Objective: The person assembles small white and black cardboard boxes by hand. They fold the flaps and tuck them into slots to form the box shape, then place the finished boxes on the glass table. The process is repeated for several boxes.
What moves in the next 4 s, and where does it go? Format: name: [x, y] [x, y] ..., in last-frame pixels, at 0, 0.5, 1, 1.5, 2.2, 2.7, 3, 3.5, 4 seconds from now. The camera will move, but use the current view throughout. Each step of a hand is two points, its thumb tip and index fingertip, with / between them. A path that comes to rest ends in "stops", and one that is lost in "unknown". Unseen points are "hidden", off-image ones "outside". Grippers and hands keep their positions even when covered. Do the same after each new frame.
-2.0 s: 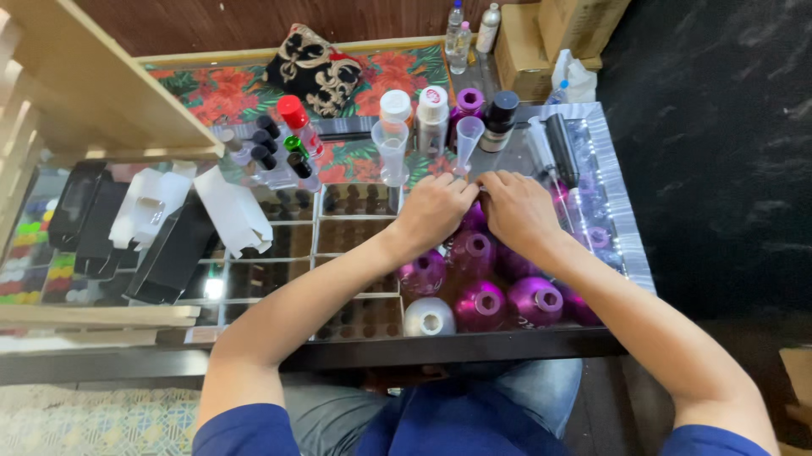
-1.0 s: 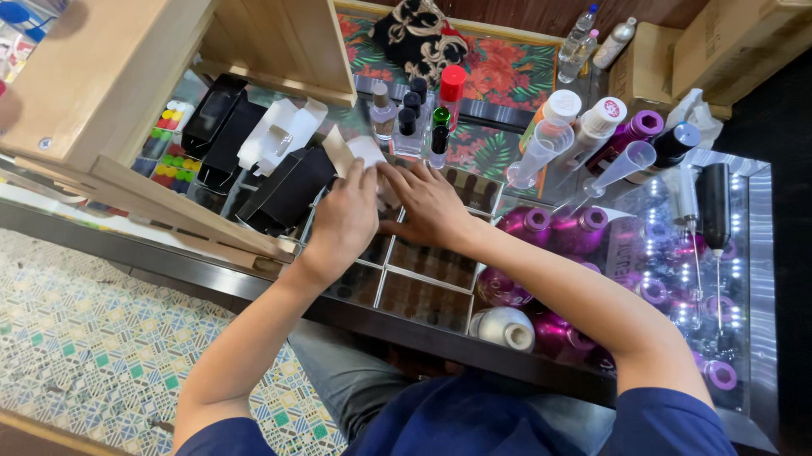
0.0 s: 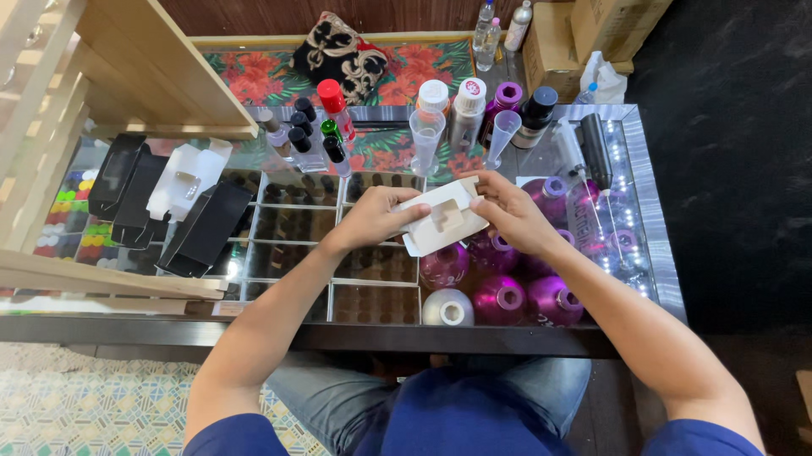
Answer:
white cardboard box: [443, 217] [450, 212] [443, 215] [437, 210] [442, 196] [442, 201] [436, 203] [441, 207] [442, 206]
left hand: [427, 209]/[433, 208] [436, 222]/[430, 221] [418, 186]/[437, 209] [426, 190]/[437, 205] [439, 211]/[437, 189] [436, 226]/[436, 181] [430, 224]/[432, 187] [439, 225]/[452, 189] [438, 229]/[447, 193]
right hand: [476, 203]/[462, 178] [470, 203]/[473, 165] [469, 199]/[470, 164] [471, 199]/[473, 171] [469, 199]/[483, 169] [475, 202]/[482, 192] [473, 206]/[467, 206] [471, 207]/[463, 192] [470, 208]/[460, 190]

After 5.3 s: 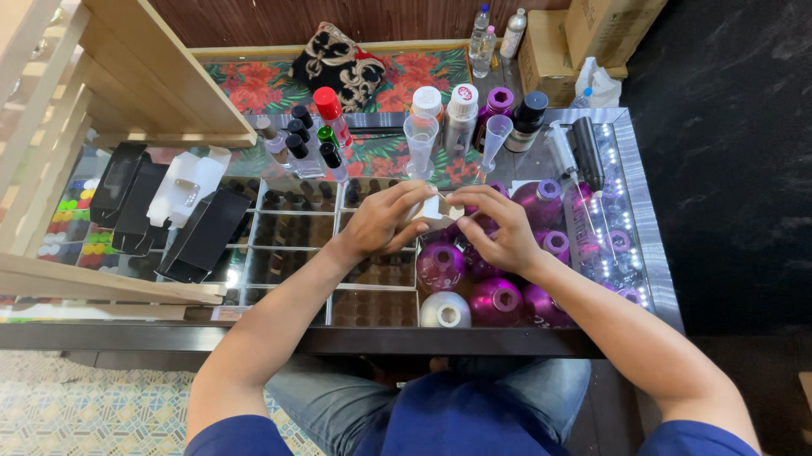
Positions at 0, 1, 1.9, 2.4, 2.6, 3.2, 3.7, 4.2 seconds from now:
right hand: [459, 215]/[449, 200] [446, 225]/[451, 198] [445, 220]/[442, 210] [448, 218]/[448, 211] [446, 221]/[444, 217] [447, 224]/[442, 220] [449, 218]/[457, 191] [445, 215]/[446, 207]

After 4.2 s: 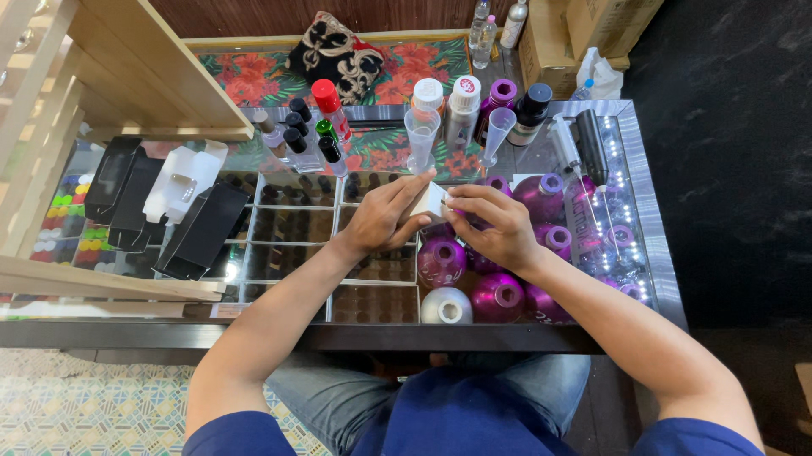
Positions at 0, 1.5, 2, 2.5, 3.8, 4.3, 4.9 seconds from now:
white cardboard box: [430, 203] [426, 204] [423, 199] [433, 208] [431, 209] [363, 214] [348, 211]
small clear bottle with black cap: [334, 156] [334, 156] [334, 156] [334, 156] [334, 156] [334, 156] [350, 168]
left hand: [432, 218]/[435, 174] [429, 218]/[435, 173] [402, 207]/[414, 170] [442, 235]/[437, 187] [439, 235]/[443, 184] [370, 235]/[367, 193] [358, 236]/[352, 194]
right hand: [446, 211]/[447, 203] [438, 223]/[437, 208] [432, 233]/[454, 186] [446, 221]/[442, 189] [439, 227]/[450, 171] [385, 191]/[362, 157] [361, 176]/[367, 158]

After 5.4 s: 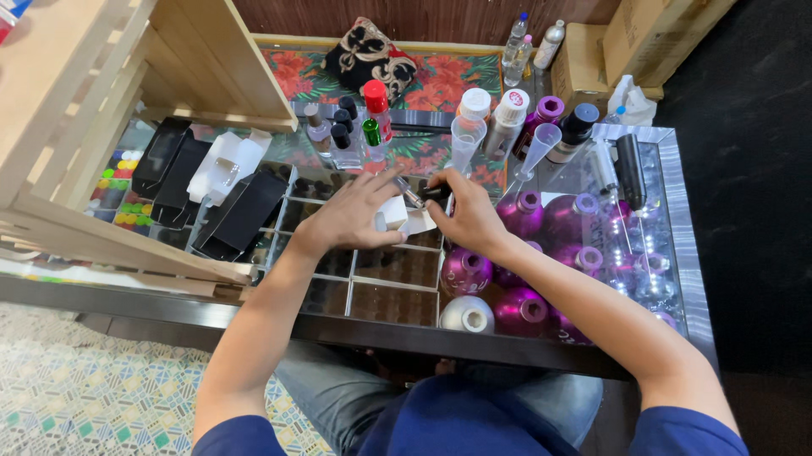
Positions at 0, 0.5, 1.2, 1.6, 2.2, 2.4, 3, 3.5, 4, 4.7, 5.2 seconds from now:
white cardboard box: [395, 215] [394, 213] [442, 229] [452, 219] [457, 219] [460, 214] [477, 204] [482, 206] [482, 214] stops
small clear bottle with black cap: [420, 194] [419, 190] [463, 196] [488, 205] [482, 205] [481, 206] [477, 209] [487, 203] hidden hidden hidden
left hand: [404, 242]/[401, 197] [405, 235]/[404, 201] [451, 258]/[457, 214] [457, 242]/[472, 184] [463, 239]/[474, 192] [467, 232]/[474, 186] [468, 226]/[455, 185] [476, 229]/[466, 193] [465, 214]/[479, 202] [473, 220]/[479, 208] [479, 225]/[481, 214]
right hand: [429, 205]/[431, 185] [434, 202]/[437, 181] [463, 205]/[463, 183] [496, 212]/[491, 195] [481, 217]/[495, 194] [485, 208]/[492, 204] [516, 209]/[491, 197] [509, 201]/[529, 172] [496, 205]/[490, 196] [489, 215]/[487, 206] [490, 217]/[486, 213]

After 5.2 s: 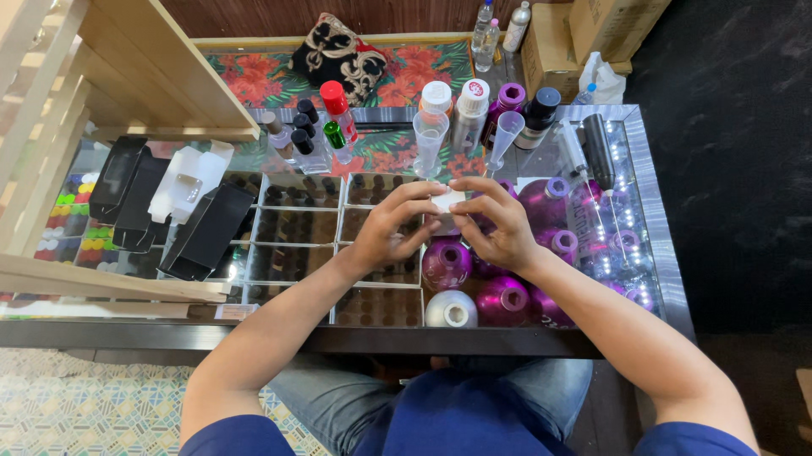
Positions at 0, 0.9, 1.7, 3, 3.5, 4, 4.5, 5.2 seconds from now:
white cardboard box: [447, 209] [441, 205] [386, 150] [399, 127] stops
white cardboard box: [190, 181] [190, 181] [190, 181] [190, 181] [190, 181] [175, 186] [174, 204] [366, 197]
left hand: [444, 222]/[445, 210] [441, 219]/[440, 217] [377, 169]/[382, 152] [386, 177]/[383, 171] [296, 216]/[275, 196] [237, 208]/[202, 188] [249, 214]/[224, 205] [376, 214]/[350, 195]
right hand: [456, 212]/[451, 209] [449, 214]/[446, 215] [407, 164]/[392, 150] [393, 202]/[396, 177] [307, 214]/[292, 191] [207, 185]/[178, 151] [212, 186]/[181, 157] [399, 207]/[380, 185]

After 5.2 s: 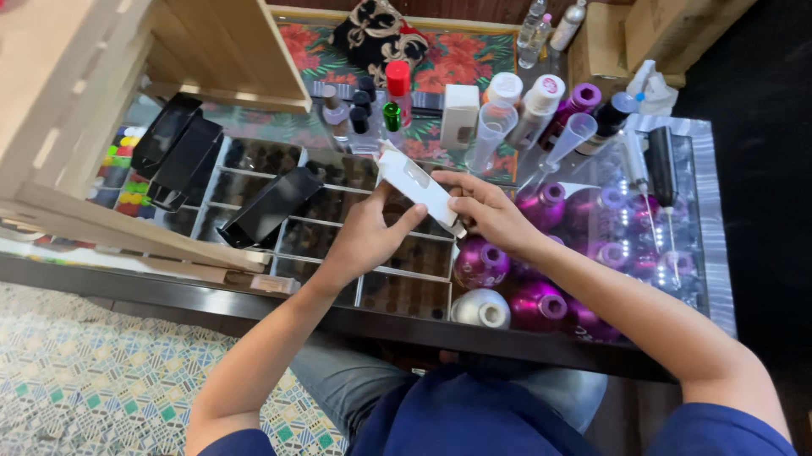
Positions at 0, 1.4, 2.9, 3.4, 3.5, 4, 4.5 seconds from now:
white cardboard box: [417, 187] [484, 207] [470, 206] [473, 207] stops
left hand: [435, 206]/[403, 183] [500, 216]/[491, 169] [471, 198]/[492, 161] [478, 204]/[503, 173] [478, 203]/[502, 174] [475, 207]/[496, 180] [482, 213]/[494, 163]
right hand: [452, 201]/[434, 176] [519, 203]/[513, 172] [500, 201]/[512, 190] [502, 202]/[510, 195] stops

